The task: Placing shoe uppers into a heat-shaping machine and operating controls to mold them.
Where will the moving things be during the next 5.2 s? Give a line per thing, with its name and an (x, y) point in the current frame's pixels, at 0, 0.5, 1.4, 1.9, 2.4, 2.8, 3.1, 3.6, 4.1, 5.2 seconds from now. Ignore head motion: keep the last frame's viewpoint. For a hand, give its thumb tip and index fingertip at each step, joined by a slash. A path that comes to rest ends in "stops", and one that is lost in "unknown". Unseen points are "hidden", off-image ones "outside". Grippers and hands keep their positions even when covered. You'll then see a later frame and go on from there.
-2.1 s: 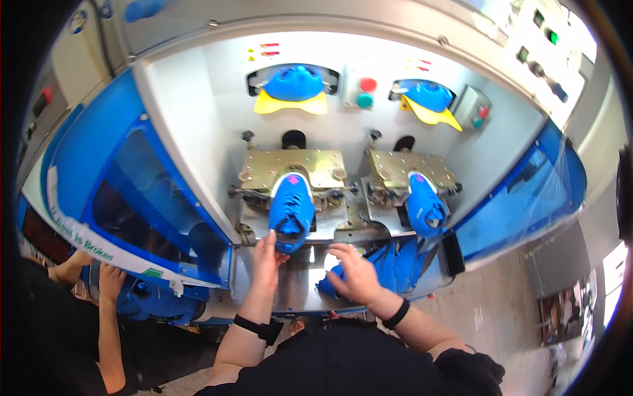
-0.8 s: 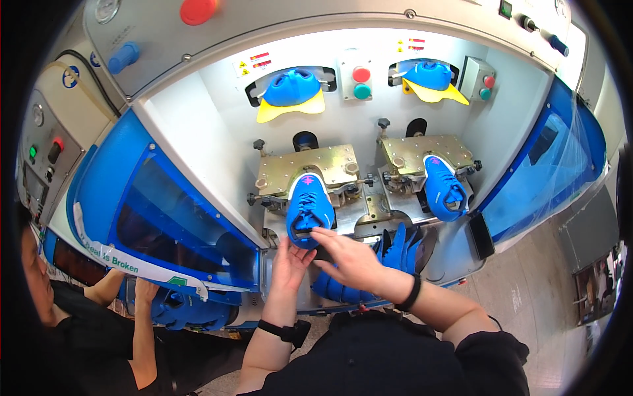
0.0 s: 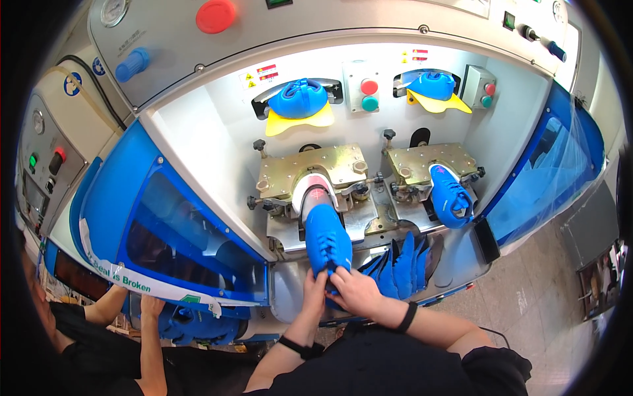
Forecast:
blue shoe upper: (327, 241) (480, 244) hidden hidden (460, 255) stops
blue shoe upper: (299, 99) (299, 99) (299, 99) (295, 135) (320, 216) (319, 217) (316, 218) (317, 222) (318, 221) (317, 232)
blue shoe upper: (421, 262) (421, 262) (421, 262) (421, 262) (421, 262) (421, 262) (421, 262) (421, 262) (421, 262) (349, 176)
left hand: (325, 268)/(325, 262) (341, 268)/(347, 267) (332, 263)/(334, 261) (312, 281)/(320, 277) (308, 248)/(321, 244) (305, 244)/(319, 243) (304, 244)/(318, 243) (304, 246)/(317, 246) (297, 250)/(311, 249) (298, 251)/(313, 252)
right hand: (334, 293)/(335, 278) (459, 287)/(475, 281) (404, 191)/(406, 180) (297, 172)/(304, 158) (324, 258)/(331, 248) (322, 254)/(327, 243) (318, 254)/(326, 238) (312, 244)/(322, 219) (320, 253)/(328, 225) (419, 175)/(407, 163)

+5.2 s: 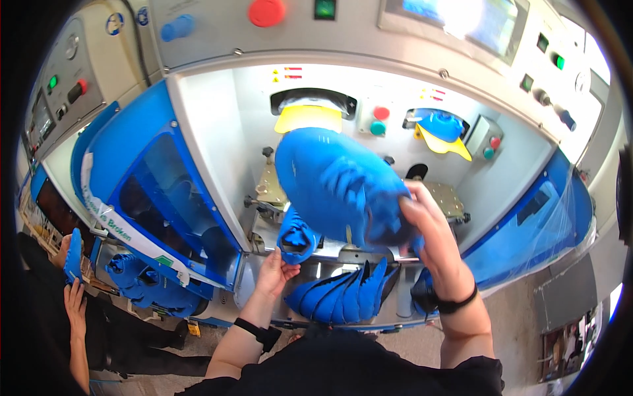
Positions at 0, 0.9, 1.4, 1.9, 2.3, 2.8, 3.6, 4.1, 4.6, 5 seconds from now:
blue shoe upper: (431, 232) (431, 232) (429, 233) (387, 268) (272, 302) (264, 286) stops
blue shoe upper: (440, 125) (440, 125) (440, 125) (440, 125) (440, 125) (440, 125) (447, 234) (432, 236) (430, 226) (431, 226)
blue shoe upper: (341, 188) (314, 106) stops
left hand: (275, 247)/(289, 252) (277, 250)/(289, 253) (287, 272)/(294, 278) (359, 300)/(358, 282) (259, 318)/(257, 305) (243, 302)/(237, 295) (359, 303)/(358, 305) (421, 256)/(418, 260) (416, 249)/(417, 253) (416, 248)/(417, 254)
right hand: (404, 202)/(397, 190) (363, 168)/(367, 157) (439, 251)/(445, 254) (377, 314)/(388, 301) (371, 297)/(371, 294) (463, 132)/(466, 126) (434, 270)/(441, 266) (431, 267)/(439, 259) (426, 249)/(428, 230) (425, 248)/(428, 229)

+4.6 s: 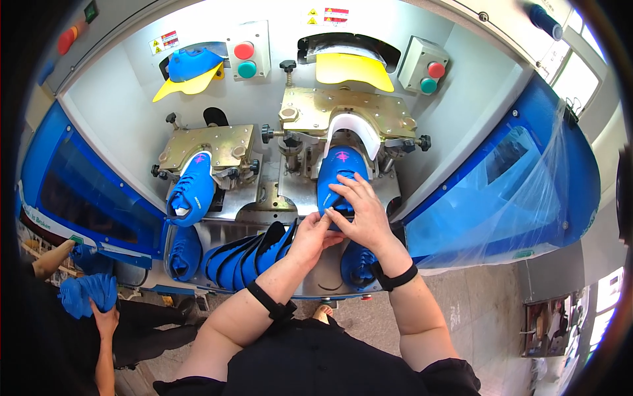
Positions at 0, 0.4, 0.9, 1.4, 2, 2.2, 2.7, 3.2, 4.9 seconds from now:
blue shoe upper: (284, 245) (284, 245) (284, 245) (284, 245) (280, 257) (304, 258) (307, 231) (345, 95) (340, 52)
left hand: (327, 211)/(334, 215) (327, 209)/(334, 216) (329, 209)/(334, 220) (330, 211)/(334, 222) (263, 255)/(262, 249) (277, 274)/(283, 252) (279, 252)/(292, 241) (254, 237)/(270, 217) (185, 211)/(194, 214)
right hand: (331, 213)/(335, 187) (330, 211)/(335, 186) (331, 203)/(333, 184) (334, 202)/(335, 187) (288, 266)/(297, 262) (310, 263)/(309, 262) (346, 263)/(341, 254) (354, 161)/(362, 146) (186, 239)/(187, 218)

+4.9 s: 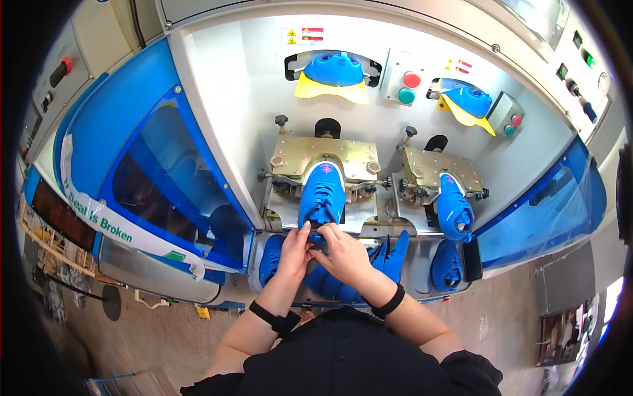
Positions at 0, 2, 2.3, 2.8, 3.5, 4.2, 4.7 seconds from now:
blue shoe upper: (322, 200) (323, 200) (322, 200) (321, 201) (323, 200) (326, 202) (327, 223)
right hand: (315, 252)/(320, 230) (326, 258)/(326, 235) (327, 258)/(326, 235) unknown

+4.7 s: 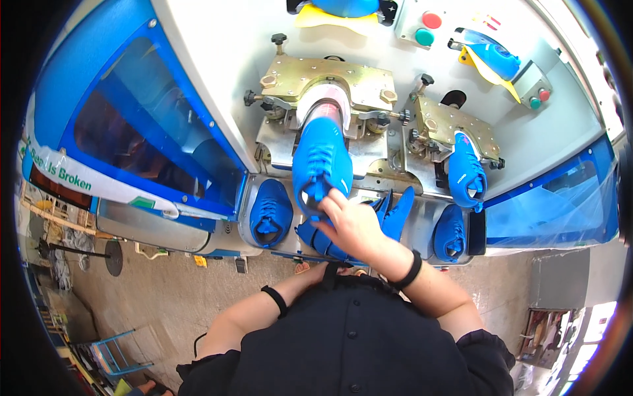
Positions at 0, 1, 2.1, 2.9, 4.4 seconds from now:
blue shoe upper: (322, 168) (458, 235) (451, 235) stops
blue shoe upper: (344, 6) (344, 6) (313, 163) (320, 136) (320, 145)
blue shoe upper: (399, 213) (399, 213) (399, 213) (399, 213) (391, 224)
left hand: (343, 271)/(346, 270) (355, 258)/(342, 258) (293, 198)/(308, 185) (304, 163)/(315, 163) (289, 169)/(304, 176)
right hand: (321, 223)/(329, 208) (444, 262)/(460, 255) (302, 219)/(311, 208) (301, 163)/(309, 138) (380, 215)/(397, 204)

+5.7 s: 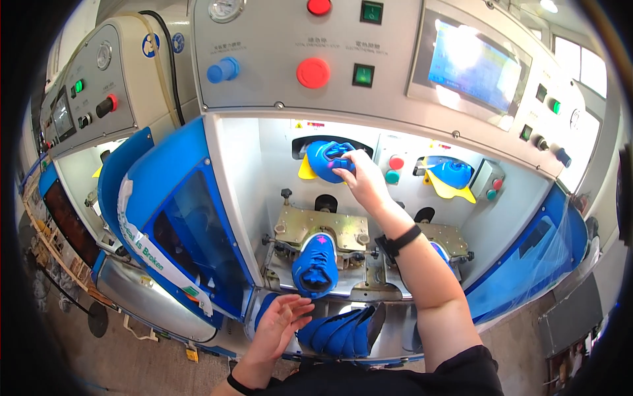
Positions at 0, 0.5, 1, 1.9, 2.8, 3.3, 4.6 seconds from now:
blue shoe upper: (440, 253) (440, 253) (436, 268) (393, 290) (273, 321) stops
blue shoe upper: (450, 171) (450, 171) (450, 171) (450, 171) (450, 171) (450, 171) (432, 268)
left hand: (288, 309)/(297, 296) (276, 309)/(286, 303) (327, 322)/(339, 321) (378, 327)/(364, 302) (265, 332)/(247, 315) (330, 328)/(335, 320) (429, 286)/(430, 287)
right hand: (337, 171)/(345, 157) (375, 216)/(382, 206) (434, 287)/(441, 284) (382, 345)/(381, 335) (372, 334)/(368, 327) (457, 205)/(458, 201) (437, 296)/(446, 279)

